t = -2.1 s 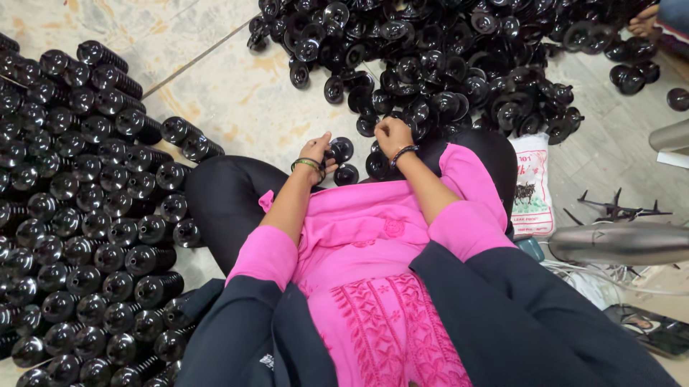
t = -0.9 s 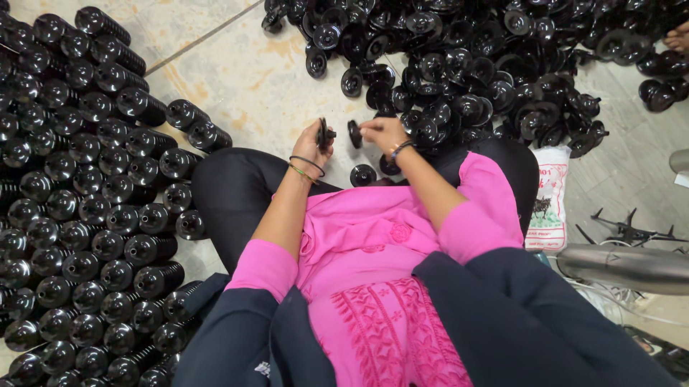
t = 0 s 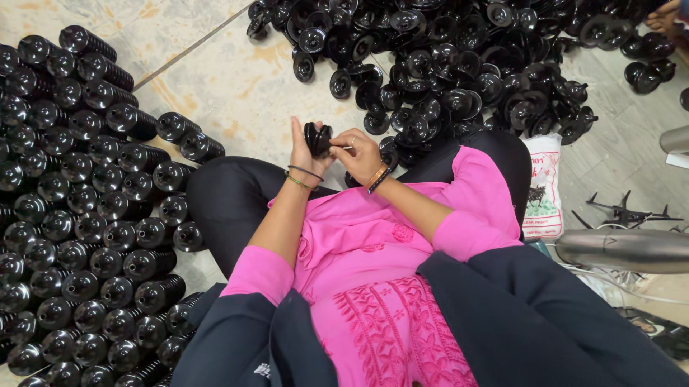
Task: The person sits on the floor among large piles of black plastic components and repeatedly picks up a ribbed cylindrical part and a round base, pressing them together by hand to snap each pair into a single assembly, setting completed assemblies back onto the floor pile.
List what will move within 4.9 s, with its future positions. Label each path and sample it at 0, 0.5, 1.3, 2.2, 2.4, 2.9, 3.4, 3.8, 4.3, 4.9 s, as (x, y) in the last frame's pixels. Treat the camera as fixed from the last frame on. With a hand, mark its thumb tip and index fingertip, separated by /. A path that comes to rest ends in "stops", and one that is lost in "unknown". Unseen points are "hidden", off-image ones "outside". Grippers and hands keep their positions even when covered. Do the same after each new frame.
ribbed stack of black plastic discs: (318, 140) (337, 142) (336, 146) (321, 144) (320, 143) (326, 146) (319, 144) (329, 142) (324, 140) (315, 136)
round black plastic disc: hidden hidden hidden (367, 97) (367, 100) (341, 149) hidden hidden hidden hidden
round black plastic disc: hidden hidden hidden hidden (371, 130) (371, 130) (350, 125) hidden hidden hidden
left hand: (292, 119)/(320, 124) (326, 126)/(334, 127) (340, 134)/(335, 134) (322, 124)/(320, 129) (311, 118)/(323, 128) (338, 135)/(338, 138) (324, 125)/(324, 136) (338, 135)/(323, 129) (327, 125)/(327, 131) (321, 127)/(304, 127)
right hand: (334, 150)/(333, 143) (351, 139)/(348, 133) (356, 140)/(352, 135) (367, 117)/(365, 97) (368, 112)/(376, 90) (344, 146)/(337, 135) (353, 127)/(351, 119) (344, 116)/(340, 114) (345, 134)/(344, 125) (328, 92)/(333, 77)

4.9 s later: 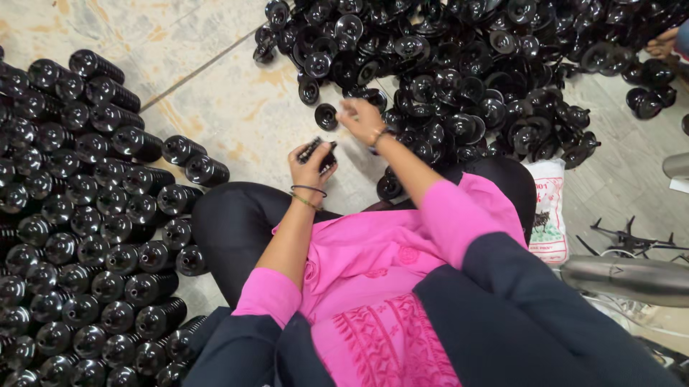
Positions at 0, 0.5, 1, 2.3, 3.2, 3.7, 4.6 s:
ribbed stack of black plastic discs: (319, 155) (320, 156) (330, 156) (344, 159) (350, 157) (351, 157) (345, 157)
round black plastic disc: (326, 116) (338, 141) hidden hidden hidden hidden hidden
left hand: (325, 146)/(307, 146) (323, 143)/(325, 146) (345, 156)/(322, 145) (355, 159)/(336, 144) (341, 147)/(340, 141) (333, 144)/(339, 139) (323, 137)/(339, 136)
right hand: (332, 113)/(337, 98) (344, 150)/(340, 132) (353, 145)/(345, 148) (369, 158)/(364, 149) (366, 155)/(370, 143) (361, 157)/(370, 142) (367, 153)/(364, 142)

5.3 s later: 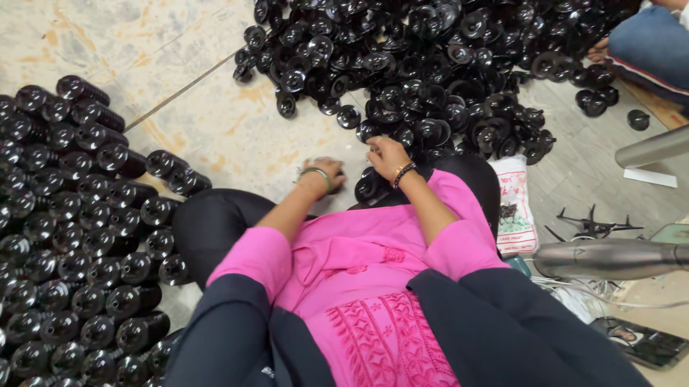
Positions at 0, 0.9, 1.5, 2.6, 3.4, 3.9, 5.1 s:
ribbed stack of black plastic discs: (334, 177) (213, 176) stops
ribbed stack of black plastic discs: hidden (314, 183) (326, 163) (315, 178) (333, 177) stops
left hand: (346, 177)/(344, 158) (306, 154)/(321, 165) (308, 146)/(318, 146) (315, 157)/(314, 165) (333, 157)/(334, 157) (343, 172)/(338, 162) (332, 161)/(331, 157)
right hand: (367, 153)/(367, 141) (313, 166)/(309, 163) (344, 157)/(340, 147) (376, 106)/(366, 90) (348, 175)/(343, 163) (349, 171)/(344, 175) (347, 171)/(342, 168)

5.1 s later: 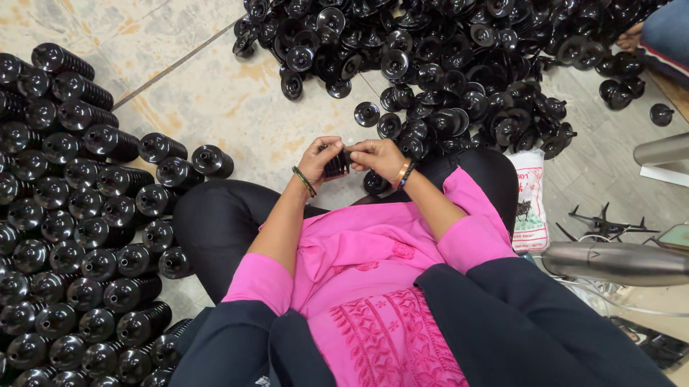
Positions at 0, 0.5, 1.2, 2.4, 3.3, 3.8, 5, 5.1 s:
ribbed stack of black plastic discs: (337, 161) (314, 153) (315, 155) (332, 161) (324, 151) (330, 157) (335, 164) (323, 169)
round black plastic disc: hidden hidden hidden hidden (345, 136) (344, 154) hidden hidden
left hand: (338, 146)/(336, 141) (316, 134)/(304, 138) (322, 133)/(308, 137) (341, 145)/(334, 143) (325, 137)/(317, 138) (337, 148)/(326, 140) (322, 145)/(319, 145) (308, 144)/(304, 140)
right hand: (353, 156)/(348, 153) (357, 155)/(355, 147) (356, 148)/(356, 144) (358, 150)/(355, 145) (346, 133)/(343, 126) (349, 144)/(346, 143) (343, 156)/(338, 154) (326, 167)/(318, 162)

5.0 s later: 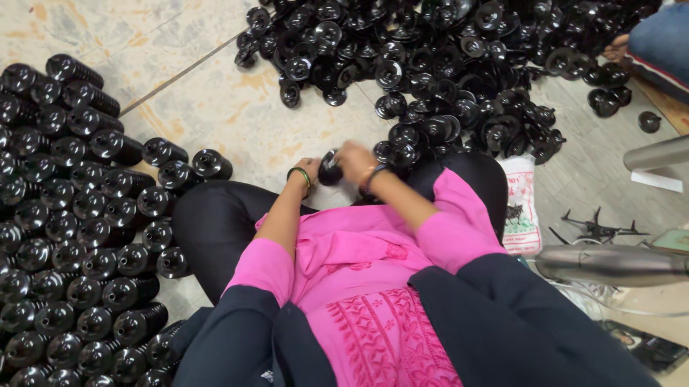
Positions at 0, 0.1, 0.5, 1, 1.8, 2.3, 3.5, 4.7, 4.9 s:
ribbed stack of black plastic discs: (332, 169) (320, 174) (280, 170) (224, 166) stops
left hand: (320, 152)/(318, 153) (307, 152)/(303, 148) (324, 170)/(325, 156) (287, 173)/(282, 145) (269, 144)/(253, 139) (307, 133)/(307, 137) (298, 129)/(291, 134) (296, 130)/(290, 138) (308, 135)/(302, 141)
right hand: (341, 163)/(336, 161) (323, 174)/(316, 168) (402, 135)/(408, 123) (476, 111)/(516, 102) (312, 159)/(307, 142) (309, 148)/(305, 140) (340, 185)/(326, 180) (325, 163)/(316, 159) (332, 149)/(330, 143)

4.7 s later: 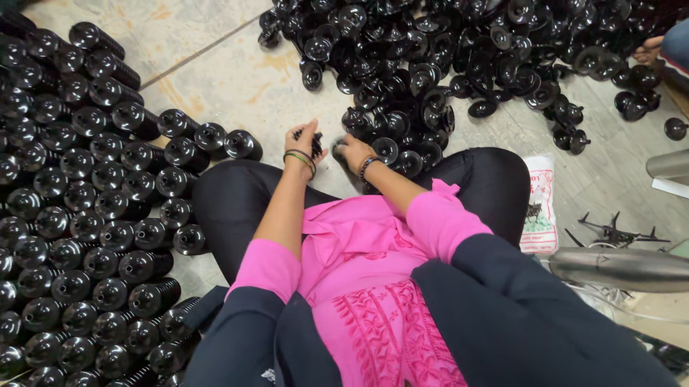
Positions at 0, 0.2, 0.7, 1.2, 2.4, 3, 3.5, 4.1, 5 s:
ribbed stack of black plastic discs: (312, 142) (320, 146) (321, 143) (332, 146) (332, 147) (318, 142) (326, 139) (339, 135) (352, 142)
left hand: (314, 116)/(306, 123) (326, 121)/(318, 127) (333, 126)/(320, 125) (330, 121)/(329, 128) (338, 130)/(328, 131) (327, 123)/(311, 126) (321, 111)/(320, 121) (335, 115)/(333, 117) (325, 129)/(348, 133)
right hand: (340, 151)/(331, 147) (348, 138)/(346, 131) (362, 153)/(351, 143) (349, 145)/(356, 140) (357, 126)/(355, 120) (358, 129)/(354, 128) (364, 110)/(363, 106) (370, 129)/(368, 121) (373, 119)/(369, 115)

